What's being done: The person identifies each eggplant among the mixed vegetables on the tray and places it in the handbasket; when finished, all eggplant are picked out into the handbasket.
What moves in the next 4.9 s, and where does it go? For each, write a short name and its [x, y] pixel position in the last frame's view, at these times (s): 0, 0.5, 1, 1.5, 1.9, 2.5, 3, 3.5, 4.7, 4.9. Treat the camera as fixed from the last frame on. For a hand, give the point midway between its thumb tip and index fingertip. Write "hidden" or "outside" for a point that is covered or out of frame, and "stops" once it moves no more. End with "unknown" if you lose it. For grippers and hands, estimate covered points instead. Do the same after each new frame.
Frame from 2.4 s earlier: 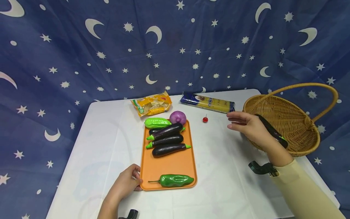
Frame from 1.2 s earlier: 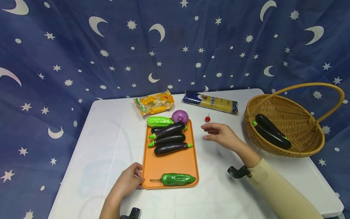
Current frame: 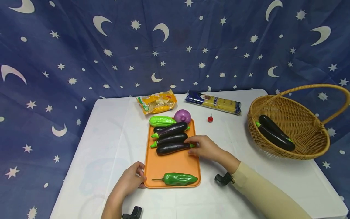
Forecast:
dark purple eggplant: [174, 148] [173, 149] [172, 151] [172, 153] [172, 150] [176, 142] [181, 135] [188, 129] [209, 116] [213, 115]
right hand: [185, 147] [182, 148] [179, 149] [180, 152] [180, 150] [183, 144] [188, 138] [197, 134] [217, 123] [221, 121]

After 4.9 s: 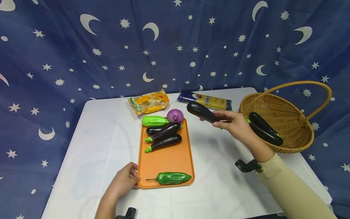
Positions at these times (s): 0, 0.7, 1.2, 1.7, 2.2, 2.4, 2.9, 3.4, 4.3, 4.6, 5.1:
dark purple eggplant: [204, 113] [211, 110] [220, 107] [229, 107] [242, 107] [247, 108] [259, 111] [270, 114] [274, 123] [271, 128] [269, 132]
right hand: [212, 119] [219, 116] [229, 114] [237, 114] [249, 114] [256, 115] [267, 119] [279, 123] [283, 127] [279, 129] [276, 133]

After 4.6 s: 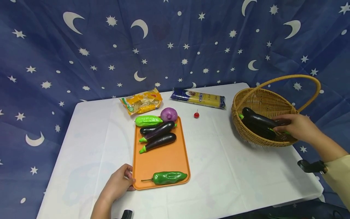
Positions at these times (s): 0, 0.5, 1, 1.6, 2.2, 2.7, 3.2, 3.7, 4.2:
dark purple eggplant: [264, 123] [262, 127] [264, 131] stops
right hand: [272, 123] [268, 127] [268, 130] [274, 118] [272, 107] [264, 108] [252, 110] [237, 113] [221, 117]

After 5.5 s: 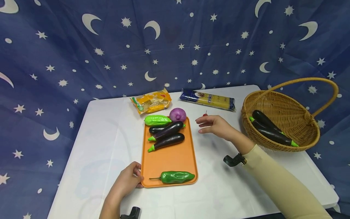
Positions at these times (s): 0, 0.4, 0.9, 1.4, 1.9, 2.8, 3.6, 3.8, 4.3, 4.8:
dark purple eggplant: [168, 141] [168, 141] [168, 141] [168, 141] [168, 142] [170, 145] [170, 139] [172, 136] [177, 129] [186, 123]
right hand: [197, 127] [190, 130] [184, 134] [179, 138] [176, 139] [177, 143] [180, 139] [181, 135] [188, 130] [197, 125]

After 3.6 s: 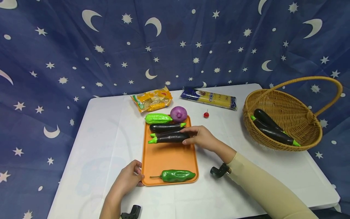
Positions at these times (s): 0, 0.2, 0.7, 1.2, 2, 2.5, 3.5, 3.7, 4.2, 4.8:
dark purple eggplant: [171, 138] [173, 135] [178, 128] [188, 122] [203, 115] [212, 111] [242, 110] [249, 110] [264, 112] [281, 116]
right hand: [181, 137] [182, 134] [189, 129] [198, 124] [212, 117] [221, 115] [251, 114] [257, 115] [274, 117] [293, 122]

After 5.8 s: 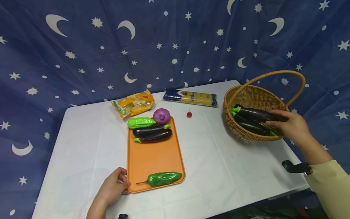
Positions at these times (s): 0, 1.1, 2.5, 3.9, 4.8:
right hand: [266, 116] [258, 118] [253, 103] [210, 103] [180, 117]

